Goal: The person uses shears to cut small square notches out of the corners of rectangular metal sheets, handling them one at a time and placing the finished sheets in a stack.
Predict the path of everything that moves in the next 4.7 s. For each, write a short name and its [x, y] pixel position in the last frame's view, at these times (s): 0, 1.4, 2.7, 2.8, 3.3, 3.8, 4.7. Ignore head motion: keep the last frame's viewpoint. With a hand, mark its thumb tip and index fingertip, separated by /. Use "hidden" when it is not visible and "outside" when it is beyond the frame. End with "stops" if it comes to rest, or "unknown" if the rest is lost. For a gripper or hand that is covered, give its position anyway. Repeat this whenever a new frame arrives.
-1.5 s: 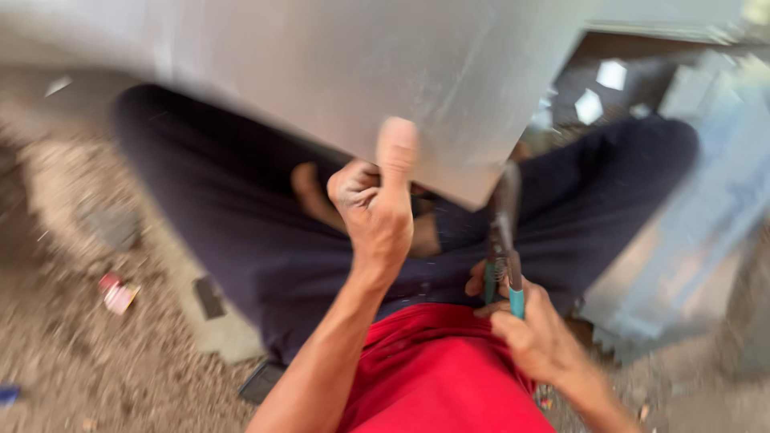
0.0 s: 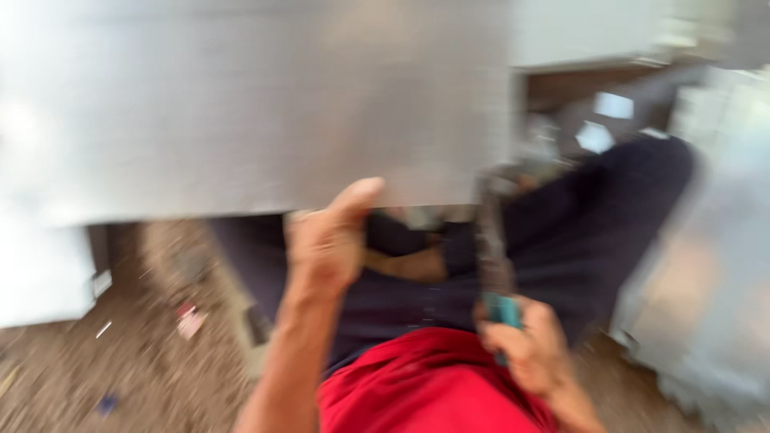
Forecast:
metal shears with teal handles: [493, 265] [511, 250] [380, 201] [383, 201] [485, 225] [496, 202] [486, 229]
rectangular metal sheet: [277, 102] [709, 206] stops
rectangular metal sheet with pale patch: hidden [437, 24] [295, 71] [301, 68] [274, 102] [332, 107] [270, 105]
left hand: [387, 190]/[389, 184] [285, 137]/[234, 105] [272, 173]/[281, 162] [272, 162]/[283, 163] [367, 156]/[383, 181] [463, 142]/[462, 135] [226, 176]/[242, 163]
right hand: [497, 330]/[489, 329] [501, 320]/[490, 306] [392, 268]/[384, 257] [395, 267]/[391, 263] [479, 299]/[459, 260] [478, 277]/[464, 241] [482, 284]/[477, 285]

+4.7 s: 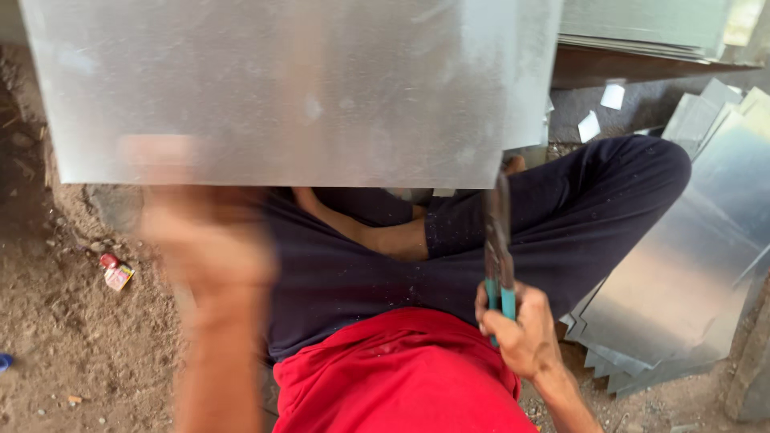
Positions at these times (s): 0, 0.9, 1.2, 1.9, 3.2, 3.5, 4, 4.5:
metal shears with teal handles: [498, 253] [426, 223] [430, 219] [521, 265] [512, 263] [477, 255] [386, 224] [393, 218]
rectangular metal sheet with pale patch: [295, 84] [423, 82] [417, 88] [362, 90] [307, 102] [384, 72] [376, 77] [384, 84]
left hand: [230, 168]/[248, 150] [349, 180]/[353, 167] [347, 181]/[349, 168] [501, 167]/[502, 161] [328, 180]/[327, 173] [197, 172]/[207, 170] [299, 173]/[305, 160] [289, 122]/[302, 148]
right hand: [488, 309]/[480, 308] [437, 312]/[413, 264] [442, 297]/[429, 279] [498, 337]/[482, 283] [502, 312]/[495, 308] [465, 313]/[453, 304] [396, 314]/[373, 264] [401, 294]/[400, 296]

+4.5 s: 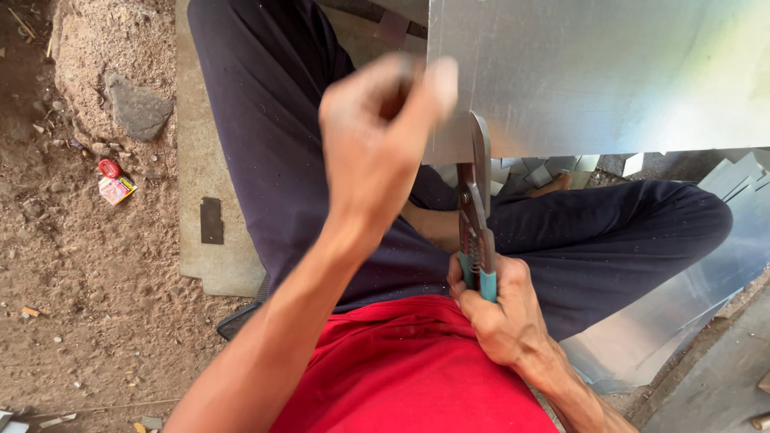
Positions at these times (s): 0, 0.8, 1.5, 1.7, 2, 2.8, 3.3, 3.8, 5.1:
metal shears with teal handles: [475, 210] [579, 268] [569, 261] [585, 284] [531, 262] [491, 217] [498, 233] [581, 262] [545, 266]
rectangular metal sheet with pale patch: [596, 75] [630, 109] [604, 105] [519, 71] [466, 56] [616, 99] [678, 115] [619, 108] [506, 19]
left hand: [448, 79]/[440, 113] [632, 205]/[624, 197] [623, 185]/[609, 167] [665, 209]/[643, 194] [325, 106]/[352, 87] [479, 156]/[476, 145] [519, 51]/[493, 102] [637, 202]/[627, 190] [598, 216]/[577, 185]
right hand: [465, 291]/[462, 292] [546, 336]/[533, 276] [561, 317]/[555, 307] [547, 323]/[539, 320] [512, 319]/[502, 313] [480, 305]/[463, 272] [495, 306]/[487, 300] [544, 330]/[530, 276] [510, 316]/[502, 303]

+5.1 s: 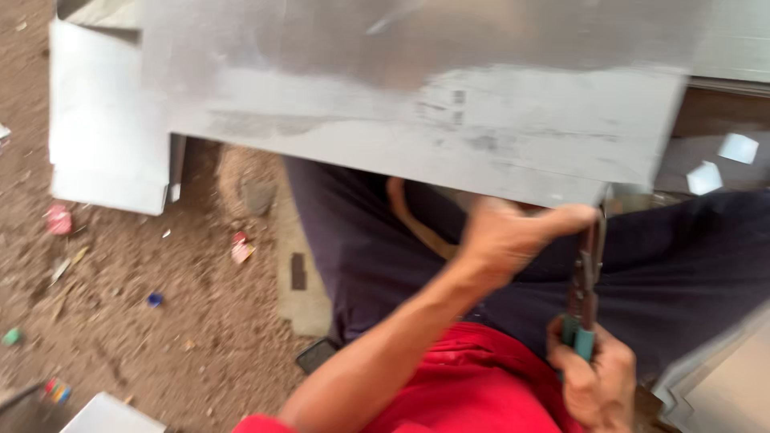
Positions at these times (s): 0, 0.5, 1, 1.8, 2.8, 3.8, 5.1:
metal shears with teal handles: [586, 283] [565, 346] [629, 314] [574, 294] [550, 305] [475, 237] [581, 267]
rectangular metal sheet with pale patch: [415, 78] [525, 67] outside outside stops
rectangular metal sheet with scratches: hidden hidden outside outside outside outside [384, 130]
left hand: [575, 209]/[559, 187] [579, 273]/[564, 228] outside [443, 142]/[416, 92] [325, 65]/[292, 28] [378, 150]/[386, 143] [524, 161]/[530, 170]
right hand: [553, 338]/[547, 327] [545, 354]/[537, 349] [590, 364]/[568, 352] [551, 347]/[534, 333] [538, 346]/[526, 341] [487, 318]/[457, 274] [543, 346]/[532, 291]

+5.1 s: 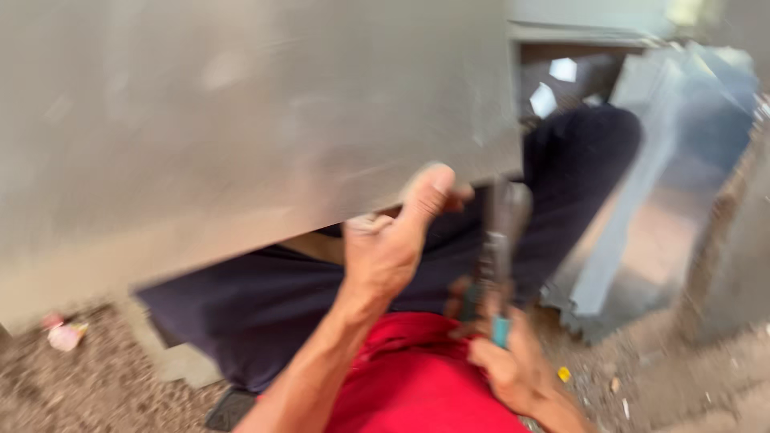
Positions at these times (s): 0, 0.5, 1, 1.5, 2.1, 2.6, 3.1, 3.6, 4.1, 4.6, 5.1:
metal shears with teal handles: [496, 259] [495, 222] [487, 227] [481, 233] [383, 244] [382, 228] [507, 266] [512, 232] [512, 226] [493, 244] [485, 228]
rectangular metal sheet with scratches: [259, 126] [292, 130] [264, 122] [235, 112] [435, 60] [426, 67] [328, 86] [322, 130] [314, 118] [273, 120] [232, 136]
left hand: [431, 180]/[439, 186] [468, 176]/[466, 163] [428, 162]/[416, 154] [180, 201]/[186, 194] [282, 216]/[291, 199] [267, 216]/[274, 201] [419, 166]/[426, 205] [499, 179]/[498, 170] [487, 167]/[481, 158] [397, 217]/[407, 210] [47, 271]/[77, 261]
right hand: [477, 349]/[455, 289] [479, 311]/[459, 262] [505, 284]/[504, 274] [484, 303]/[482, 293] [408, 346]/[373, 296] [400, 310]/[394, 307] [490, 349]/[472, 293] [491, 314]/[475, 264] [500, 285]/[503, 280] [499, 294]/[496, 287] [494, 300]/[486, 290]

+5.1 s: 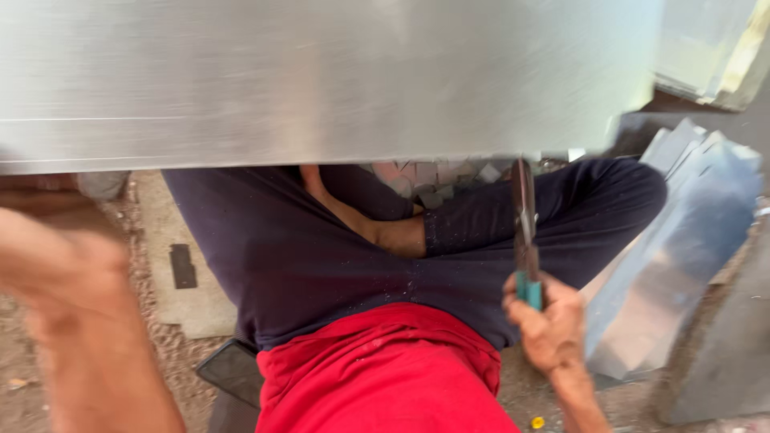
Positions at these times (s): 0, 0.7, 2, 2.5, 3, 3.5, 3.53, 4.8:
metal shears with teal handles: [525, 235] [436, 201] [545, 229] [538, 223] [505, 234] [439, 221] [438, 219] [545, 252]
rectangular metal sheet with scratches: [325, 78] [436, 47] [419, 88] [424, 73] [347, 60] [503, 69] [499, 68] [427, 79]
left hand: [130, 151]/[156, 151] [354, 153]/[359, 141] [554, 164]/[548, 152] [545, 143]/[533, 135] [360, 133]/[347, 141] [367, 147]/[373, 136] [369, 146]/[375, 137] [555, 166]/[552, 162]
right hand: [520, 304]/[512, 294] [448, 293]/[420, 243] [515, 304]/[503, 254] [522, 291]/[519, 282] [507, 295]/[504, 294] [442, 313]/[413, 263] [439, 310]/[412, 258] [507, 323]/[490, 271]

